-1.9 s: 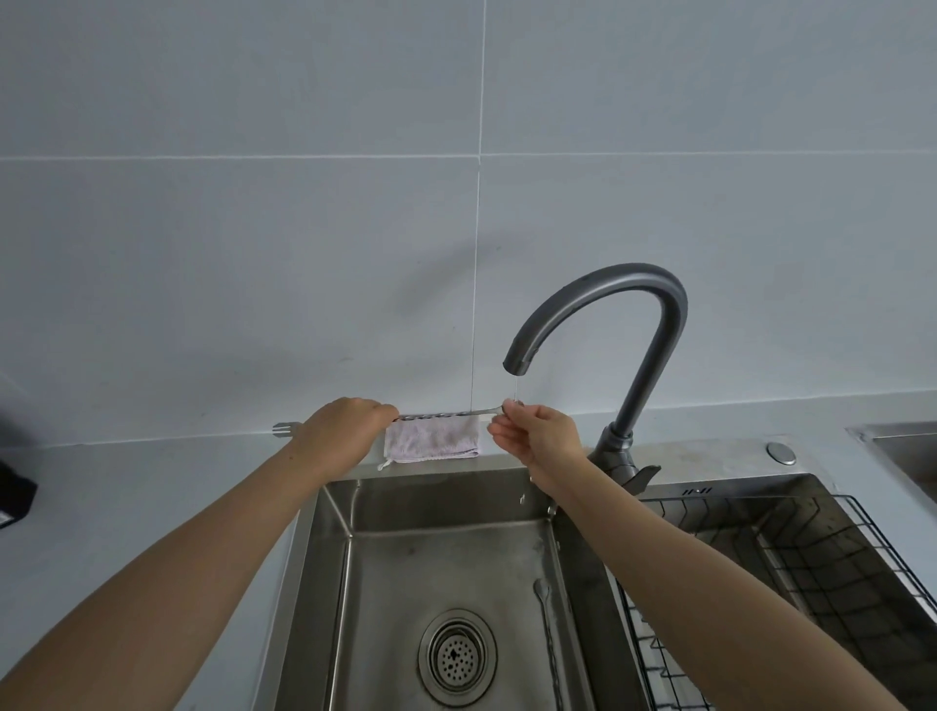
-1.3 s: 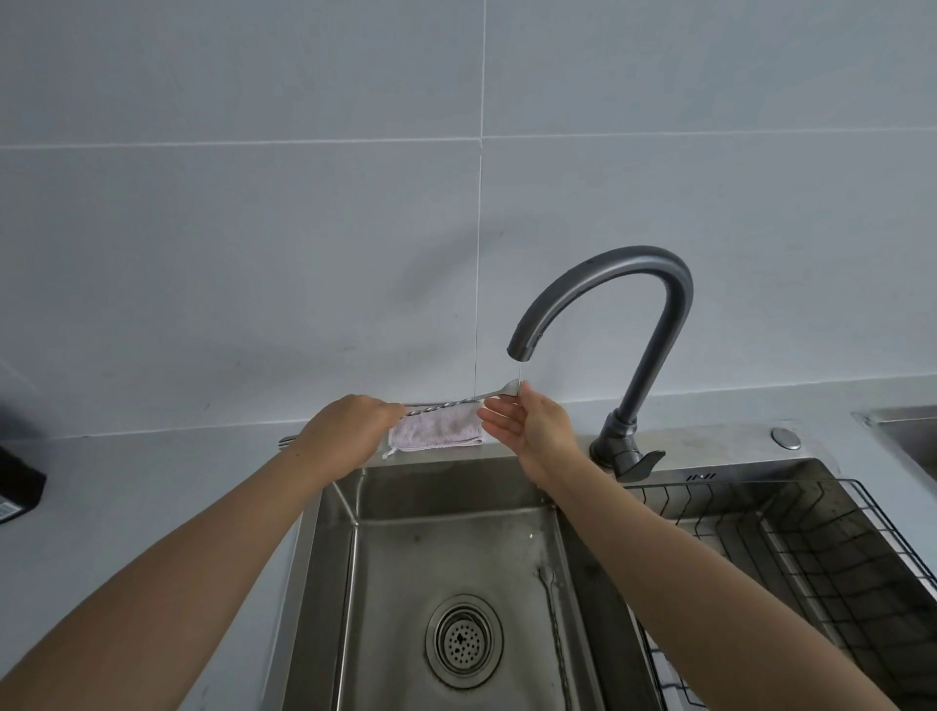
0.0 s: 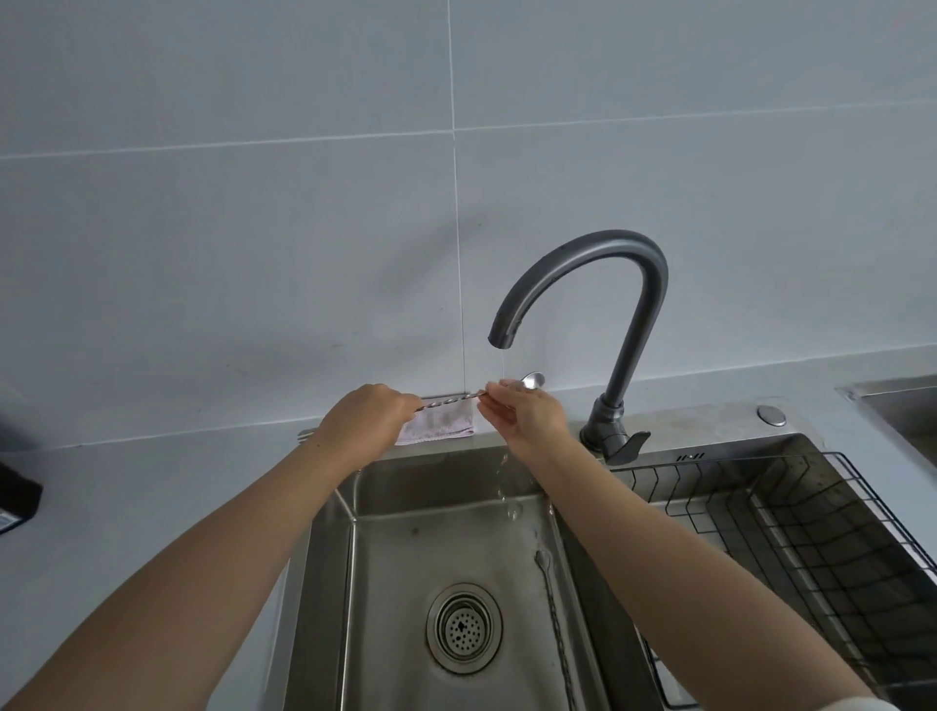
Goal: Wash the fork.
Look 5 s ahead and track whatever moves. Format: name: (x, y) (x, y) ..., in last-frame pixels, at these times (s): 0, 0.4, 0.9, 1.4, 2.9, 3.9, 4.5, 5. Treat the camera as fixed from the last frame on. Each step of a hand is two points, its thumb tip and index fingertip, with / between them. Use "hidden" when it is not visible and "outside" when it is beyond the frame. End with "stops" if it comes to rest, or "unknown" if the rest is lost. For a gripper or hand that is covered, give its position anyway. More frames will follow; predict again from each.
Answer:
long twisted metal fork with spoon end: (422, 408) (419, 414) (411, 418) (414, 409) (382, 415) (395, 377) (423, 353) (444, 331)
left hand: (379, 407)/(396, 420) (372, 416)/(387, 430) (380, 420)/(383, 430) (356, 463)/(381, 435) (356, 409)/(357, 412) (334, 418)/(352, 405) (367, 385)/(389, 376) (399, 368)/(419, 358)
right hand: (485, 389)/(495, 388) (477, 393)/(483, 394) (470, 398)/(478, 396) (491, 381)/(481, 383) (491, 382)/(474, 386) (501, 404)/(479, 390) (496, 387)/(479, 379) (480, 373)/(481, 387)

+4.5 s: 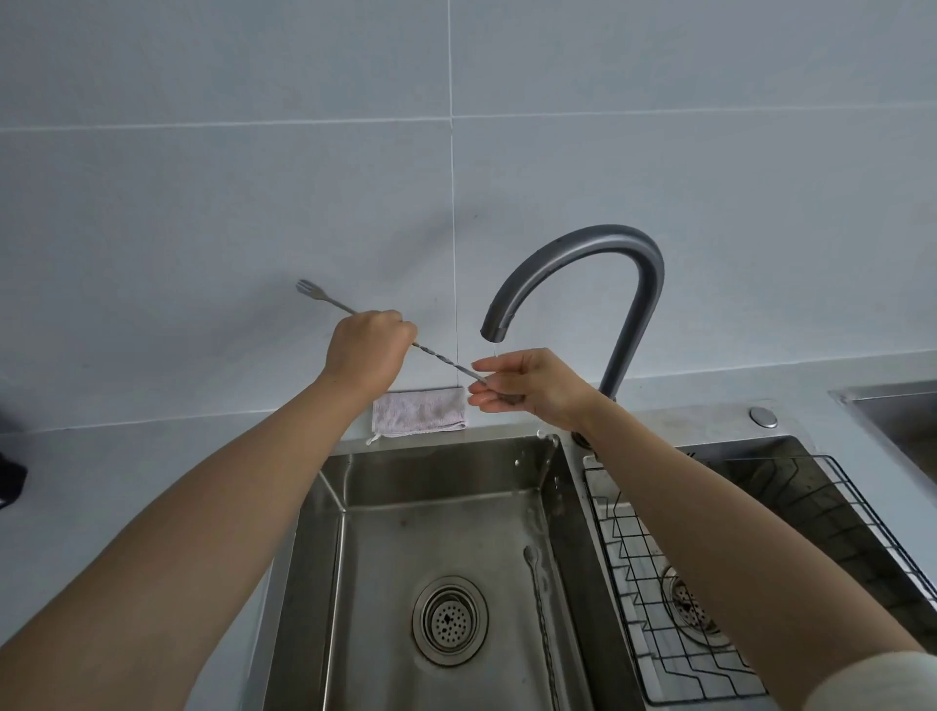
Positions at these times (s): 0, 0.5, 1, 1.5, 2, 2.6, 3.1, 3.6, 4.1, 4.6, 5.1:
long twisted metal fork with spoon end: (414, 344) (437, 323) (484, 305) (520, 283) (501, 288) (496, 352) (495, 375) (489, 399) (477, 431) (466, 452) (457, 477)
left hand: (357, 375)/(380, 367) (390, 359)/(410, 349) (451, 349)/(456, 329) (495, 380)/(501, 387) (495, 399)/(497, 399) (482, 449)/(483, 449) (481, 474)/(483, 473) (469, 501)/(470, 504) (446, 527)/(448, 534) (436, 551)/(437, 555) (427, 573)/(429, 582)
right hand: (488, 381)/(470, 373) (472, 366)/(472, 381) (492, 362)/(481, 363) (497, 345)/(498, 330) (491, 340)/(482, 350) (482, 364)/(478, 371) (482, 368)/(476, 372) (482, 370)/(472, 373) (484, 370)/(473, 372) (478, 375)/(470, 376) (481, 378)/(476, 379)

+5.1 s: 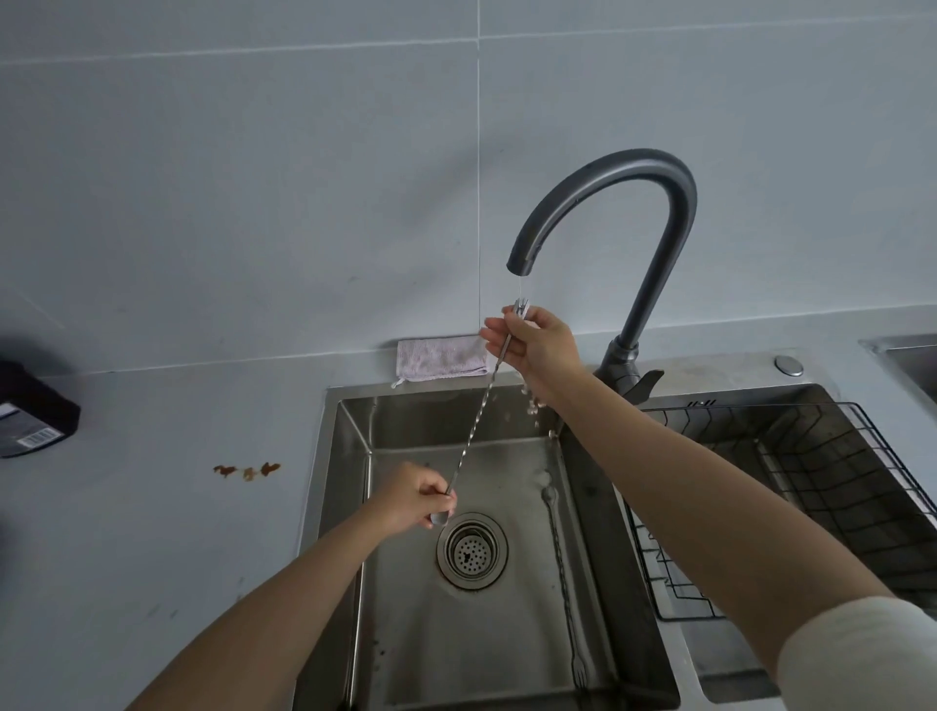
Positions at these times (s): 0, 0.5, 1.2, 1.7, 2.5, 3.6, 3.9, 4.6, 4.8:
long twisted metal fork with spoon end: (482, 410) (468, 412) (462, 400) (466, 380) (500, 343) (527, 274) (542, 249) (583, 209) (578, 212)
left hand: (453, 500)/(456, 506) (434, 496)/(438, 501) (427, 469)/(420, 483) (435, 457)/(423, 467) (472, 430)/(461, 441) (498, 356)/(491, 364) (500, 325)/(497, 336) (523, 310)/(522, 297) (526, 296)/(518, 307)
right hand: (506, 316)/(501, 316) (508, 304)/(499, 316) (525, 301)/(497, 307) (502, 291)/(497, 309) (514, 295)/(506, 295) (513, 288)/(502, 302) (505, 292)/(503, 301) (548, 251)/(535, 249) (546, 254)/(532, 253)

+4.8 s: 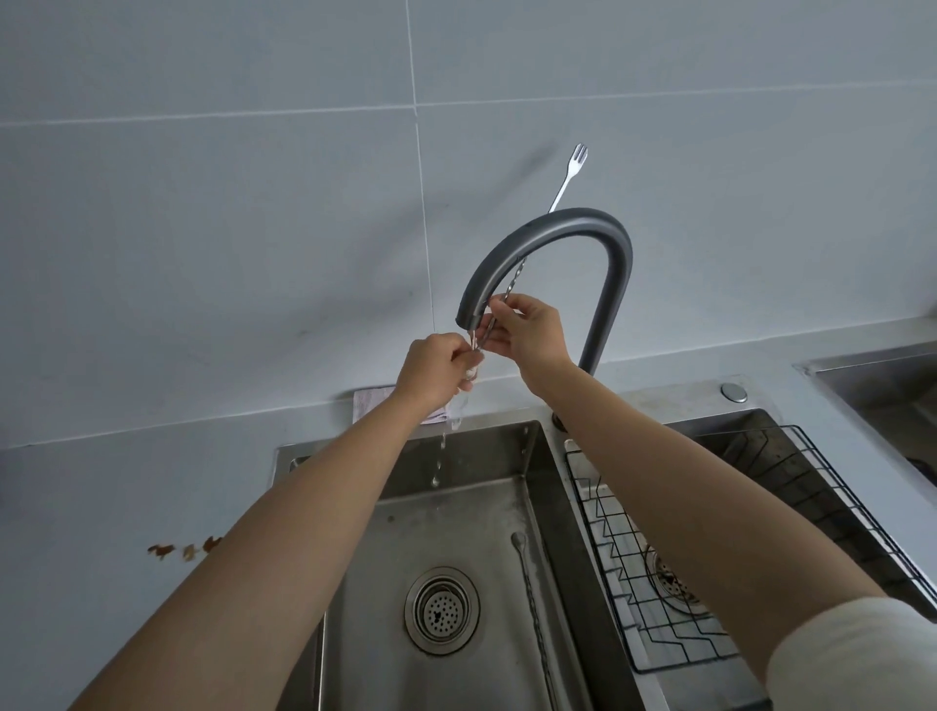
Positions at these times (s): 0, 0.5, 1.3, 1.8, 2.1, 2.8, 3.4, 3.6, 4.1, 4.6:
long twisted metal fork with spoon end: (523, 264) (528, 259) (510, 281) (510, 266) (514, 262) (506, 250) (501, 278) (496, 273) (470, 314) (472, 371)
left hand: (478, 347)/(472, 357) (477, 362)/(469, 365) (477, 341)/(477, 377) (480, 379)/(482, 365) (469, 349)/(472, 375) (475, 356)/(482, 390) (472, 356)/(480, 381) (478, 375)/(484, 377) (474, 430)/(473, 439) (475, 484)/(484, 497)
right hand: (494, 305)/(481, 304) (500, 299)/(488, 298) (491, 316)/(471, 319) (493, 309)/(469, 306) (494, 301)/(472, 295) (490, 300)/(467, 294) (485, 319)/(467, 323) (485, 324)/(467, 329) (465, 349)/(452, 350) (460, 348)/(447, 351)

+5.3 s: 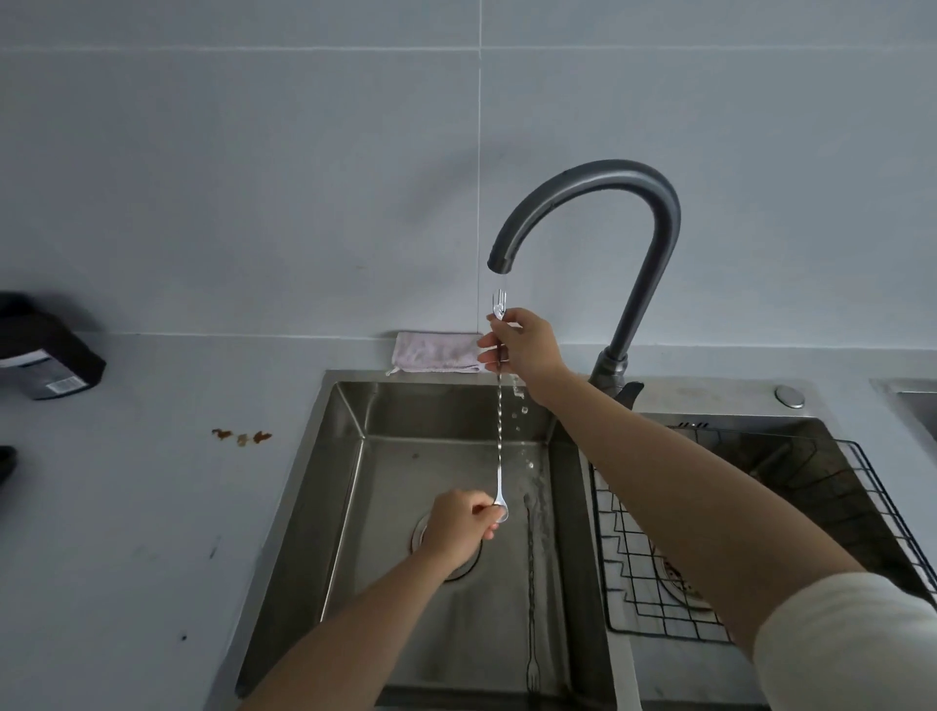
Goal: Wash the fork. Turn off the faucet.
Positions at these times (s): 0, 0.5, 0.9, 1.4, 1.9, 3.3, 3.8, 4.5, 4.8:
long twisted metal fork with spoon end: (499, 410) (496, 467) (499, 554) (500, 584) (496, 582) (499, 571) stops
left hand: (497, 508)/(500, 522) (495, 571)/(491, 571) (493, 633)/(484, 641) (498, 649)/(494, 644) (486, 628)/(481, 632) (546, 210)/(553, 159) (544, 211)/(549, 167) (545, 217)/(543, 158) (496, 335)/(471, 307)
right hand: (492, 321)/(486, 323) (491, 421)/(490, 396) (497, 506)/(499, 486) (503, 525)/(504, 507) (489, 519)/(499, 501) (632, 373)/(630, 363) (630, 375)/(627, 366) (613, 340)/(624, 344) (543, 373)/(554, 348)

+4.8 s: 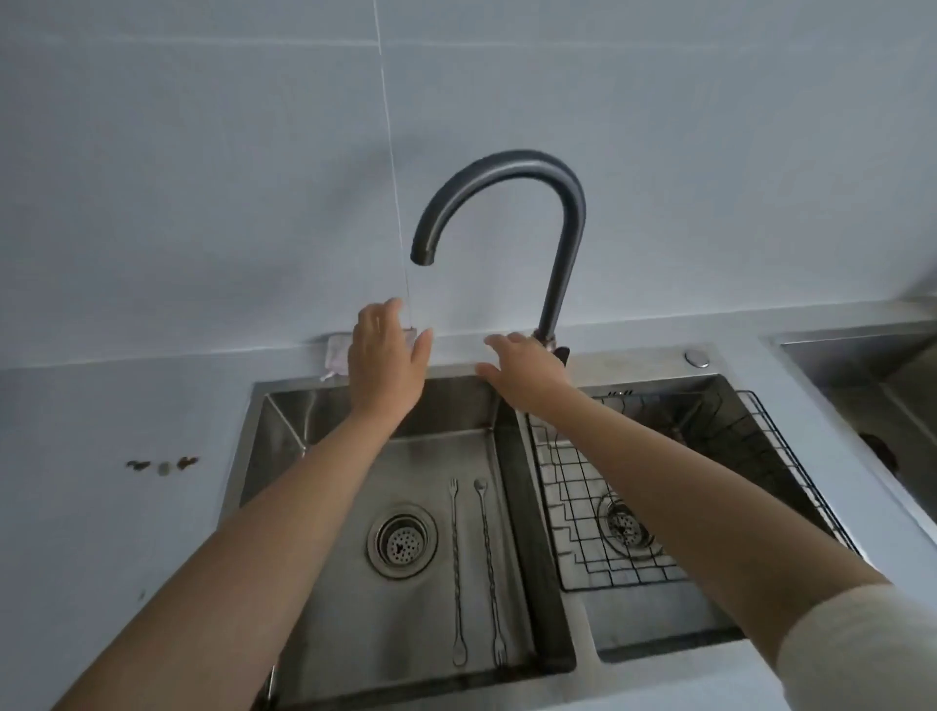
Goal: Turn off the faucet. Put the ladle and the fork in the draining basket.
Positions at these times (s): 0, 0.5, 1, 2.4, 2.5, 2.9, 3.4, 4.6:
long twisted metal spoon (ladle) with fork end: (490, 572) (490, 572) (490, 558) (499, 470) (522, 467) (664, 483) (691, 528) (666, 550)
left hand: (427, 327)/(399, 301) (480, 560)/(476, 566) (480, 576)/(484, 577) (470, 490)/(484, 488) (485, 482)/(500, 479) (612, 475)/(625, 475) (653, 525)/(659, 525) (477, 523)/(479, 526)
right hand: (476, 359)/(485, 334) (483, 501)/(479, 495) (484, 529)/(485, 518) (522, 446)/(511, 442) (549, 448)/(539, 449) (693, 468)/(678, 466) (729, 529)/(708, 525) (549, 458)/(540, 454)

